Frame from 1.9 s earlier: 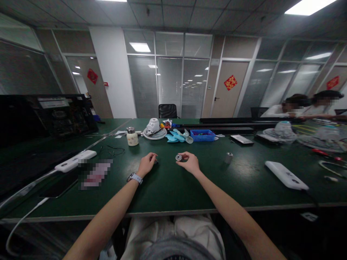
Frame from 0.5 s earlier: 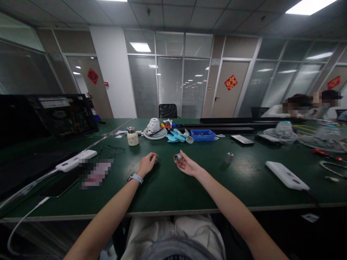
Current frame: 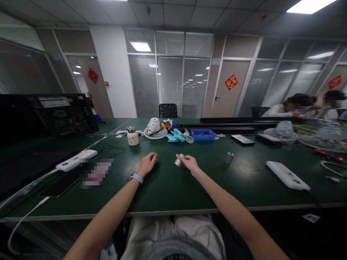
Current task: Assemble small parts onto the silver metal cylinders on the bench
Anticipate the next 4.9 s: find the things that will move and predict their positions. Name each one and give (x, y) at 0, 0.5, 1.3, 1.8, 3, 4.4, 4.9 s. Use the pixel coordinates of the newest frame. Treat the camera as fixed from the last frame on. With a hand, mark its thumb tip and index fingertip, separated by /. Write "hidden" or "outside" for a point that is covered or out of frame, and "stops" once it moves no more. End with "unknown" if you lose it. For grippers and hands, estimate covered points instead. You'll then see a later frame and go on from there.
silver metal cylinder: (178, 162) (178, 162) (177, 162) (177, 163) (215, 148) hidden (219, 152)
small black part: (158, 162) (158, 162) (158, 162) (158, 162) hidden (205, 142) (219, 147)
left hand: (156, 156)/(158, 156) (156, 155)/(158, 156) (156, 155)/(158, 156) (156, 155)/(158, 156) (160, 162)/(161, 158) (154, 154)/(154, 155) (155, 154)/(154, 154)
right hand: (177, 155)/(183, 160) (175, 158)/(183, 160) (175, 161)/(176, 158) (175, 162)/(175, 158) (208, 146)/(214, 146) (204, 143)/(204, 144) (221, 146)/(222, 147)

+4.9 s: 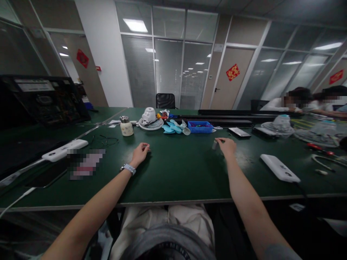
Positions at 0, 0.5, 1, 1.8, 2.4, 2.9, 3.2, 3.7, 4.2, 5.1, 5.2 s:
silver metal cylinder: (227, 148) (229, 146) (192, 145) (159, 149) (166, 150) (168, 149) (170, 149) (171, 150) stops
left hand: (149, 145)/(149, 146) (149, 146)/(149, 146) (153, 148)/(153, 146) (161, 146)/(161, 146) (154, 151)/(154, 151) (151, 145)/(149, 153) (149, 147)/(150, 152) (149, 147)/(148, 154) (150, 146)/(149, 153) stops
right hand: (218, 138)/(218, 139) (218, 148)/(226, 140) (191, 150)/(190, 144) (156, 155)/(159, 149) (161, 154)/(166, 148) (168, 146)/(167, 144) (173, 145)/(169, 146) (172, 145)/(170, 147) unknown

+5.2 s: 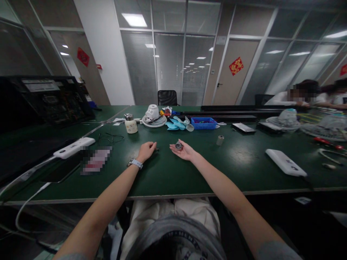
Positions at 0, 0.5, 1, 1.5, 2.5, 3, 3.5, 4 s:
silver metal cylinder: (178, 146) (179, 146) (191, 136) (216, 138) (218, 139) stops
small black part: (158, 149) (158, 149) (158, 149) (158, 149) (158, 149) (168, 139) (220, 133) (220, 135)
left hand: (157, 143)/(156, 150) (157, 143)/(156, 150) (157, 143)/(156, 150) (157, 143)/(156, 150) (148, 139)/(151, 149) (148, 140)/(151, 144) stops
right hand: (179, 140)/(174, 143) (179, 140)/(175, 143) (187, 138)/(189, 136) (211, 139)/(215, 137) (162, 151)/(163, 146) (170, 139)/(171, 139) (222, 134)/(223, 134) (223, 134)/(223, 135)

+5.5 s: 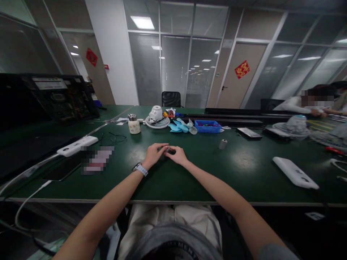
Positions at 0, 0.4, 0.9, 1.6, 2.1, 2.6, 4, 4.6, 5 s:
silver metal cylinder: (168, 150) (168, 150) (176, 150) (177, 148) (178, 146) (181, 153) (218, 142) stops
small black part: hidden (166, 144) (162, 151) stops
left hand: (167, 147)/(168, 145) (167, 144)/(164, 141) (163, 152)/(161, 145) (156, 146)/(158, 143) (153, 147)/(159, 149) (154, 149)/(155, 152) stops
right hand: (165, 154)/(166, 150) (163, 156)/(166, 150) (171, 154)/(177, 148) (175, 149)/(175, 143) (180, 142)/(174, 144) (176, 147)/(177, 145) (212, 142)/(216, 140) (218, 142)/(224, 139) (173, 149)/(175, 147)

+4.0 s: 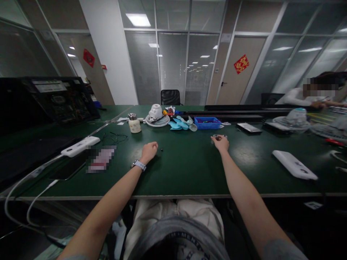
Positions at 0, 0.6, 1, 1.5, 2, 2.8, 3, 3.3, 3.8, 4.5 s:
silver metal cylinder: (226, 139) (226, 139) (226, 139) (226, 139) (230, 139) (232, 138) (233, 138) (236, 135) (165, 144) (165, 147)
small black part: (162, 149) (162, 149) (162, 149) (176, 140) (221, 134) hidden hidden hidden hidden hidden
left hand: (155, 147)/(157, 150) (155, 147)/(158, 150) (155, 148)/(158, 151) (155, 148)/(159, 151) (155, 149)/(158, 152) (155, 149)/(159, 152) (155, 149)/(159, 152) (155, 148)/(159, 152) (161, 143)/(163, 139) (162, 141)/(159, 136)
right hand: (212, 138)/(215, 136) (217, 138)/(224, 135) (174, 146)/(176, 144) (178, 139)/(179, 140) (225, 134)/(225, 134) (228, 138)/(236, 137) (228, 139)/(233, 138) (229, 135)/(235, 133) (164, 150)/(166, 146) (161, 153)/(166, 149)

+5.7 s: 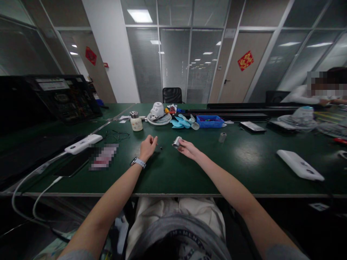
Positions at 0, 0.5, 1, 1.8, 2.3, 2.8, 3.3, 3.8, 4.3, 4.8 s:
silver metal cylinder: (177, 142) (179, 143) (179, 142) (179, 139) (177, 141) (176, 145) (194, 135) (215, 136) (224, 136) (222, 137)
left hand: (157, 137)/(156, 142) (156, 140)/(155, 143) (154, 141)/(155, 137) (154, 140)/(154, 135) (154, 141)/(155, 136) (154, 141)/(156, 136) (155, 141)/(156, 137) (155, 141)/(157, 137) (155, 142)/(158, 138) (152, 142)/(156, 145)
right hand: (179, 141)/(177, 139) (180, 139)/(178, 141) (180, 139)/(178, 141) (181, 135)/(178, 138) (176, 141)/(178, 139) (173, 147)/(178, 143) (190, 139)/(194, 135) (210, 137)/(216, 135) (219, 137)/(227, 134) (162, 149)/(165, 145)

